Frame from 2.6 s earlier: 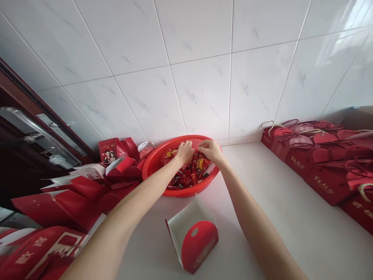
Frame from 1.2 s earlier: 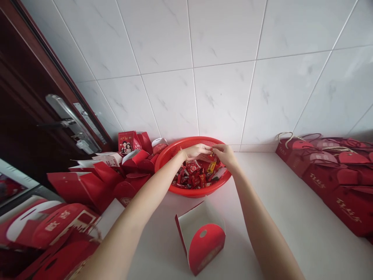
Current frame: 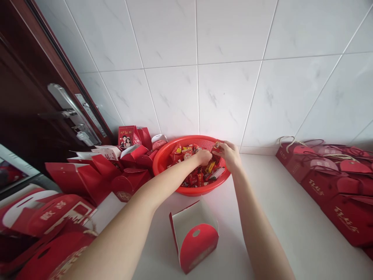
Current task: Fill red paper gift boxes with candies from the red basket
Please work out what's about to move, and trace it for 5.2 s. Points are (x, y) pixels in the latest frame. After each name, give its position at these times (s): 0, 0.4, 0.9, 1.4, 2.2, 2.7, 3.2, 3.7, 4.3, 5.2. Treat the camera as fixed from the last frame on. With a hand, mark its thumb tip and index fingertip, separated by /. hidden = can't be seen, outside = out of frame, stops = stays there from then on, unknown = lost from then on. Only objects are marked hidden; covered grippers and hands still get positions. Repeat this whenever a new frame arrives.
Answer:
handful of wrapped candies: (218, 150) (216, 152) (211, 135) (200, 136) (195, 143) (211, 144) (209, 148) (200, 151) (201, 148) (213, 145)
left hand: (207, 162)/(209, 162) (207, 170)/(204, 169) (207, 157)/(207, 154) (190, 140)/(189, 157) (183, 139)/(188, 155) (197, 153)/(196, 133) (198, 153)/(197, 138) (195, 150)/(198, 140) (201, 155)/(200, 146) (216, 171)/(214, 165)
right hand: (216, 141)/(217, 145) (214, 144)/(215, 142) (209, 140)/(206, 125) (198, 140)/(198, 136) (200, 134)/(198, 135) (215, 134)/(216, 130) (207, 141)/(209, 140) (196, 147)/(196, 146) (196, 145)/(203, 149) (205, 139)/(209, 139)

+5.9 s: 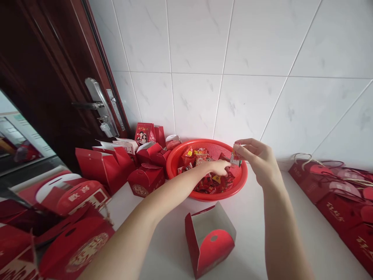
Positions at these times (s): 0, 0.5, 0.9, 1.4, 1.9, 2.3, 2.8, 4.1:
handful of wrapped candies: (237, 154) (237, 153) (244, 149) (230, 155) (223, 158) (226, 158) (226, 161) (223, 164)
left hand: (231, 175)/(236, 170) (213, 193)/(218, 187) (230, 158)/(228, 161) (217, 153)/(217, 147) (219, 158)/(216, 148) (208, 165)/(211, 162) (202, 189)/(212, 180) (212, 168)/(217, 166)
right hand: (233, 144)/(234, 146) (231, 145)/(232, 147) (241, 141)/(239, 148) (227, 148)/(226, 154) (220, 153)/(225, 152) (225, 150)/(227, 153) (217, 158)/(219, 159) (220, 158)/(222, 159)

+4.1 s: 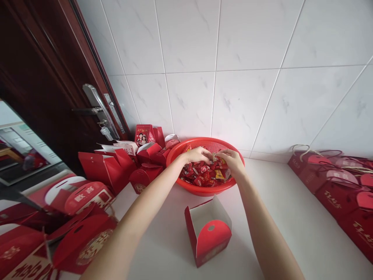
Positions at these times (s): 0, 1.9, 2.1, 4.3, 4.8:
handful of wrapped candies: (220, 159) (222, 156) (223, 154) stops
right hand: (216, 153)/(218, 155) (219, 146)/(222, 154) (221, 146)/(224, 153) stops

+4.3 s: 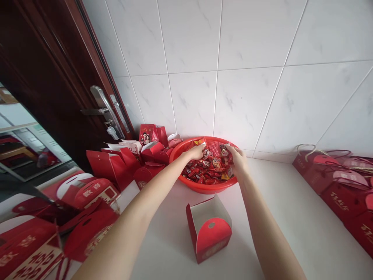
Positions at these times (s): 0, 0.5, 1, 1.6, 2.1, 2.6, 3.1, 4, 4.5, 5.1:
handful of wrapped candies: (226, 152) (226, 152) (225, 153) (225, 154) (225, 154) (223, 158) (221, 160) (223, 158) (225, 156) (222, 156)
right hand: (224, 144)/(226, 151) (224, 144)/(225, 150) (224, 144)/(226, 151) (223, 143)/(223, 151) (222, 143)/(224, 152) (217, 147)/(220, 154) (215, 155)/(214, 159) (219, 148)/(220, 153) (219, 143)/(223, 152) (219, 147)/(222, 152)

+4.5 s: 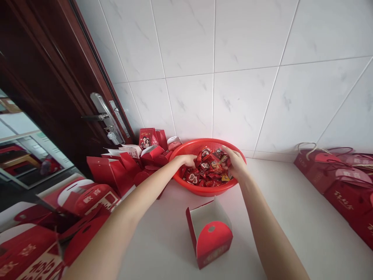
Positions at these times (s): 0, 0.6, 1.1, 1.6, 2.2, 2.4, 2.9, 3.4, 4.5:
handful of wrapped candies: (224, 158) (221, 158) (220, 156) (217, 156) (216, 155) (216, 154) (216, 156) (214, 157) (208, 155)
left hand: (194, 171)/(199, 167) (199, 168)/(200, 166) (206, 151)/(205, 150) unknown
right hand: (217, 144)/(222, 154) (218, 149)/(221, 153) (218, 151)/(220, 152) (216, 155)/(218, 152) (216, 156)/(218, 152) (217, 155)/(221, 152) (215, 156)/(216, 152) (213, 158)/(215, 153) (209, 156)/(207, 155)

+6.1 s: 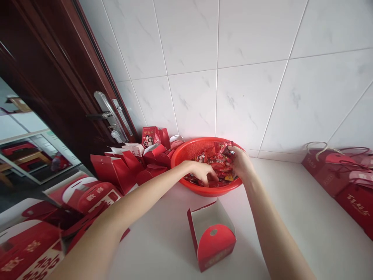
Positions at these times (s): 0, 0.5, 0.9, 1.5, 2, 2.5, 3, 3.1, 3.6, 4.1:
open red paper gift box: (212, 235) (212, 235) (212, 235) (212, 235) (214, 237) (219, 237) (218, 245) (219, 245) (214, 240) (214, 234)
handful of wrapped candies: (226, 152) (226, 152) (226, 152) (224, 168) (226, 183) (233, 205) (221, 222) (221, 232) (217, 228) (249, 270)
left hand: (205, 188)/(218, 185) (201, 174)/(207, 173) (204, 168)/(208, 169) (205, 160)/(206, 155) (207, 222)/(203, 235) (208, 267)/(221, 212) (201, 260)/(214, 224) (202, 256)/(220, 213) (201, 217)/(220, 208) (192, 212)/(211, 203)
right hand: (226, 146)/(227, 148) (226, 147)/(228, 149) (226, 147)/(228, 150) (218, 158)/(228, 166) (223, 175)/(237, 181) (229, 198)/(233, 200) (213, 216)/(212, 218) (220, 234)/(218, 240) (227, 244)/(227, 254) (232, 276)/outside

